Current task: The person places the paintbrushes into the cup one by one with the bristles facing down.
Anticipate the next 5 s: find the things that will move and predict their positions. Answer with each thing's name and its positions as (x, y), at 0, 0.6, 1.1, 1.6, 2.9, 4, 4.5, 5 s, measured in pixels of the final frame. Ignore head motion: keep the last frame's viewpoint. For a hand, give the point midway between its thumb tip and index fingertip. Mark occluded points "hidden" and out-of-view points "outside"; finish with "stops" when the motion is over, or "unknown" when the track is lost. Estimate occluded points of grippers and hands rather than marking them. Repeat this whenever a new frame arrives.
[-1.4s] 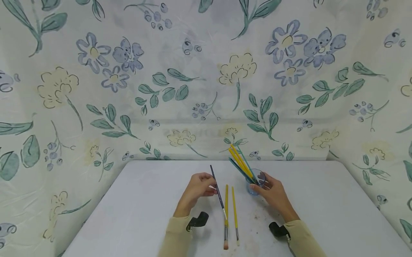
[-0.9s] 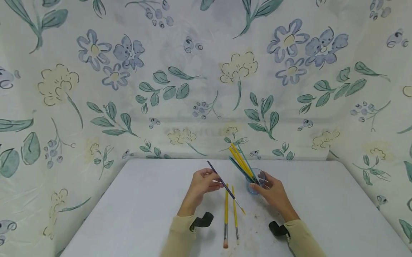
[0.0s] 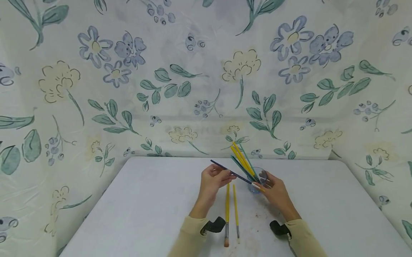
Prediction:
left hand: (217, 168) (215, 166) (219, 168) (223, 171) (221, 169) (219, 170) (213, 171) (210, 182)

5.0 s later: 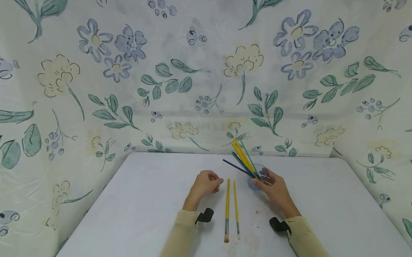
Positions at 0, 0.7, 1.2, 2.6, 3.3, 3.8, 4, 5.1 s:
thick yellow paintbrush: (227, 211) (227, 210) (221, 211) (218, 184) (223, 172) (225, 169) (226, 166) (236, 160)
left hand: (211, 179) (216, 192) (215, 195) (200, 168) (203, 162) (203, 160) (204, 158) (216, 151)

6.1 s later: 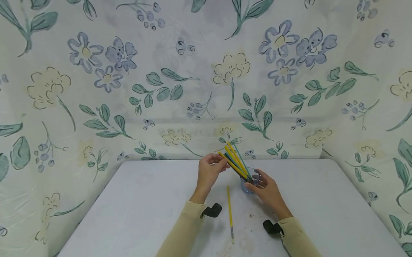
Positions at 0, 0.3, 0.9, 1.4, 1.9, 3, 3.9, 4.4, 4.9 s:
thin yellow paintbrush: (230, 213) (230, 213) (230, 213) (230, 214) (224, 216) (226, 216) (229, 209) (233, 198) (234, 190)
left hand: (214, 159) (211, 160) (215, 179) (218, 193) (218, 196) (215, 194) (212, 188) (212, 178) (211, 173)

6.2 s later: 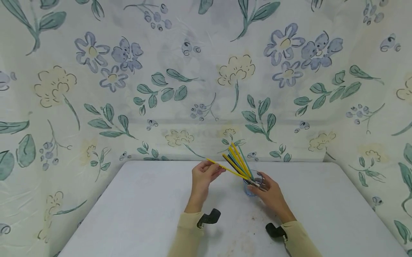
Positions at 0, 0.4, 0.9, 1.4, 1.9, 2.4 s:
left hand: (208, 163) (211, 161) (217, 162) (221, 164) (220, 166) (213, 164)

